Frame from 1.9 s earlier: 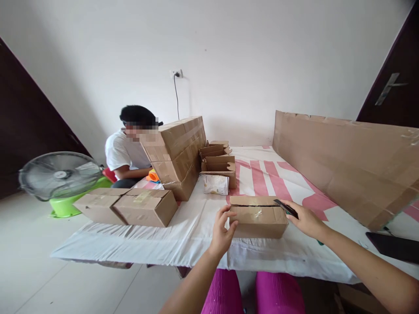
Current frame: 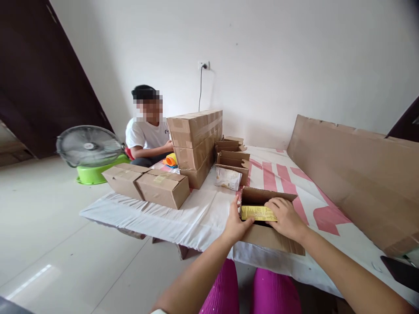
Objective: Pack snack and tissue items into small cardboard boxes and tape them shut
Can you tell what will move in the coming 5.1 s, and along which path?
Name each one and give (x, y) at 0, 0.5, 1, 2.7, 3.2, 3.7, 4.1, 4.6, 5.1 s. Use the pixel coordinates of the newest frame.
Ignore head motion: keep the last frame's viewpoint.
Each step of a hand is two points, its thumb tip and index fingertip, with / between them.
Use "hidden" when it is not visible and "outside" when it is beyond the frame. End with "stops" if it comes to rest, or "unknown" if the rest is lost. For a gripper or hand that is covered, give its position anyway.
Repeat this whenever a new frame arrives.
small cardboard box: (270, 222) (259, 212) hidden hidden hidden hidden (235, 254) (243, 256) (244, 257)
yellow snack box: (259, 213) (290, 188) (285, 228) (280, 226) stops
small white and blue sticker: hidden hidden hidden (313, 223) (407, 301) hidden hidden hidden hidden
left hand: (253, 218)/(241, 196) (233, 197)/(235, 199) unknown
right hand: (270, 217)/(265, 206) (299, 198)/(307, 190) (293, 226)/(295, 217) (314, 220)/(316, 219) (418, 284)/outside (368, 251)/(368, 251) (269, 309)/(262, 251) (267, 255)/(261, 248) (267, 252)/(257, 251)

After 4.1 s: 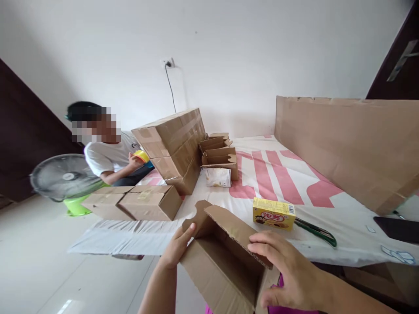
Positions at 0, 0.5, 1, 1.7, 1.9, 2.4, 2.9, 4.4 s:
small cardboard box: (226, 257) (233, 258) (234, 259) (234, 261) (234, 261) (231, 263) (230, 266) (233, 242)
left hand: (198, 223)/(200, 217) (226, 232)/(233, 227) (232, 228)/(234, 235) (235, 234)/(235, 239) (234, 233)/(235, 238) (234, 227)/(233, 231) (234, 237)/(235, 240) (198, 205)/(202, 210)
right hand: (262, 308)/(250, 250) (258, 250)/(250, 245) (258, 248)/(247, 249) (258, 248)/(249, 251) (257, 249)/(247, 252) (255, 248)/(247, 255) (255, 251)/(246, 256) (262, 230)/(253, 228)

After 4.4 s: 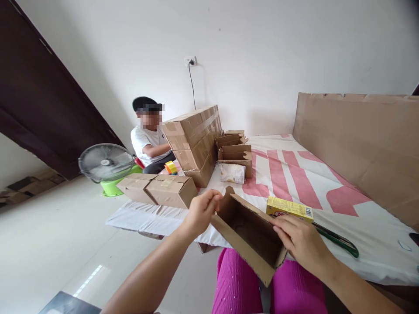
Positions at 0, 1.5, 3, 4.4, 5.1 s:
small cardboard box: (249, 234) (254, 241) (256, 240) (260, 235) (264, 240)
left hand: (217, 196)/(220, 201) (233, 205)/(235, 207) (234, 204)/(236, 208) (239, 204)/(240, 209) (242, 208)/(244, 212)
right hand: (278, 226)/(269, 224) (266, 228)/(263, 212) (264, 223)/(263, 211) (266, 212)/(266, 211) (249, 229)/(246, 225)

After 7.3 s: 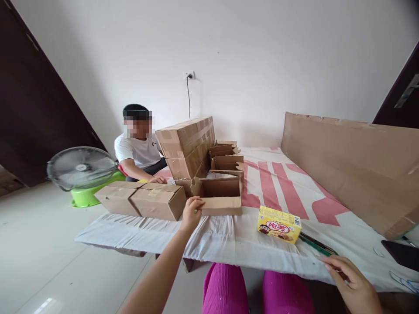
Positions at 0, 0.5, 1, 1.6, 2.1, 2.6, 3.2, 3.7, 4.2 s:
yellow snack box: (279, 225) (279, 225) (297, 229) (296, 171) (227, 210) (258, 179) (236, 212) (220, 201) (225, 189)
left hand: (198, 204)/(203, 202) (225, 220)/(225, 209) (275, 234)/(268, 215) (277, 179)/(272, 167) (219, 222)/(216, 209) (249, 189)/(243, 181) (223, 220)/(219, 207) (214, 213)/(200, 202) (221, 200)/(209, 191)

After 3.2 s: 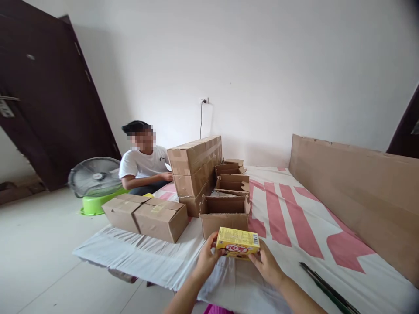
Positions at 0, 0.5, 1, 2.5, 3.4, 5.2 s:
small cardboard box: (225, 215) (225, 215) (225, 215) (220, 195) (224, 185) (224, 185)
yellow snack box: (238, 243) (223, 230) (229, 216) (223, 214) hidden (225, 199)
small cardboard box: (123, 212) (123, 212) (123, 212) (123, 212) (123, 212) (159, 211)
left hand: (224, 248)/(221, 232) (215, 238)/(202, 223) (224, 223)/(212, 212) (222, 223)/(218, 218) unknown
right hand: (252, 252)/(252, 238) (246, 250)/(243, 238) (247, 249)/(243, 240) (241, 196)/(239, 199) (240, 240)/(241, 228) (243, 238)/(244, 230)

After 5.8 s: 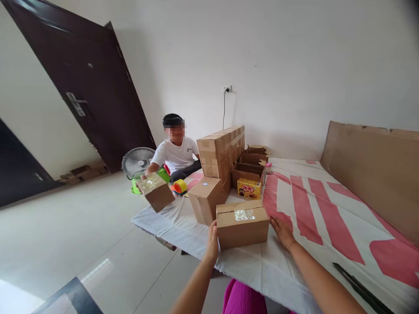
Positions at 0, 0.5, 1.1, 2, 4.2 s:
green and black utility knife: (359, 290) (382, 312) (314, 236) (303, 239) hidden
small cardboard box: (242, 224) (258, 235) (286, 254) (285, 255) (313, 264)
right hand: (271, 221)/(268, 219) (336, 278)/(331, 270) (318, 244)/(310, 224) (312, 236)/(288, 236) (353, 296)/(347, 283)

